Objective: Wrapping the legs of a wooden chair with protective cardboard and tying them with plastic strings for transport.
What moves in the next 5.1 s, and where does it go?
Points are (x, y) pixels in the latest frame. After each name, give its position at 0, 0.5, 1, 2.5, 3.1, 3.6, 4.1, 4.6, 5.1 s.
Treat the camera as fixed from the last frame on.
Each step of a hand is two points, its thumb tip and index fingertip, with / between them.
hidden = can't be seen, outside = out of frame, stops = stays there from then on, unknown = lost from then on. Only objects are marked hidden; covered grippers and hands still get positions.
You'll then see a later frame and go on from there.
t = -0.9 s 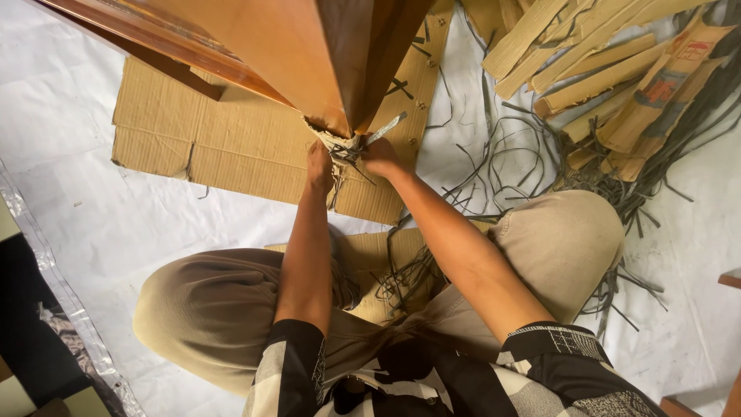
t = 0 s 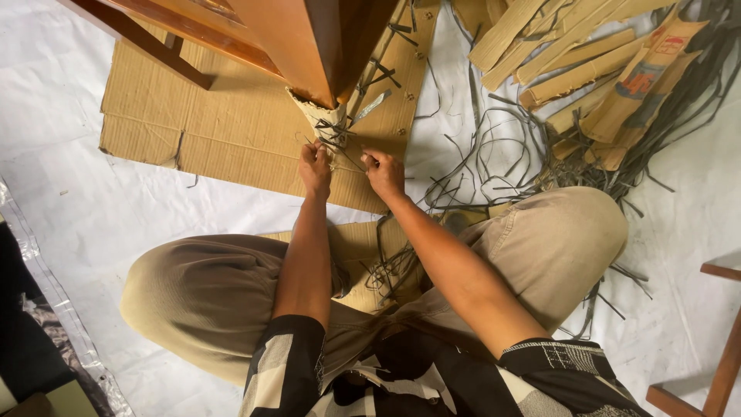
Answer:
black plastic tying string: (340, 151) (344, 161) (347, 168) (352, 161) (355, 159) (352, 160) (350, 163) (350, 158) (349, 156)
left hand: (321, 148)/(323, 148) (329, 157)/(329, 159) (346, 171)/(346, 175) (356, 185)/(352, 175) (340, 162)/(347, 163) (341, 163)/(350, 161) (346, 178)/(343, 178) (327, 166)/(326, 172) (322, 161)/(321, 164)
right hand: (363, 156)/(363, 154) (361, 175)/(357, 169) (362, 185)/(354, 178) (355, 169)/(352, 163) (358, 171)/(356, 170) (355, 173)/(351, 168) (360, 173)/(357, 165) (372, 162)/(371, 161) (376, 162)/(376, 162)

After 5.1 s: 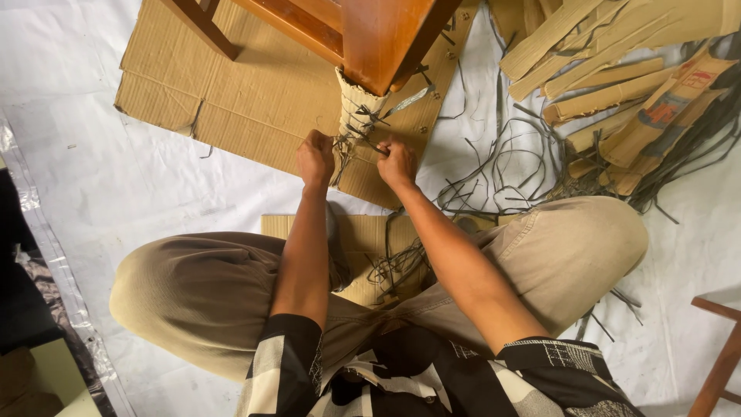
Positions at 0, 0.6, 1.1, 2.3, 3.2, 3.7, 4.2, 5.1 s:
left hand: (329, 140)/(327, 143) (352, 163)/(351, 165) (354, 151)/(357, 154) (358, 140)/(361, 146) (352, 147)/(353, 145) (341, 130)/(344, 129) (337, 126)/(339, 124) (353, 131)/(344, 120)
right hand: (381, 149)/(381, 149) (363, 157)/(361, 144) (361, 155)/(358, 148) (367, 147)/(364, 142) (364, 153)/(360, 148) (378, 156)/(375, 147) (378, 159)/(376, 152) (385, 164)/(388, 164)

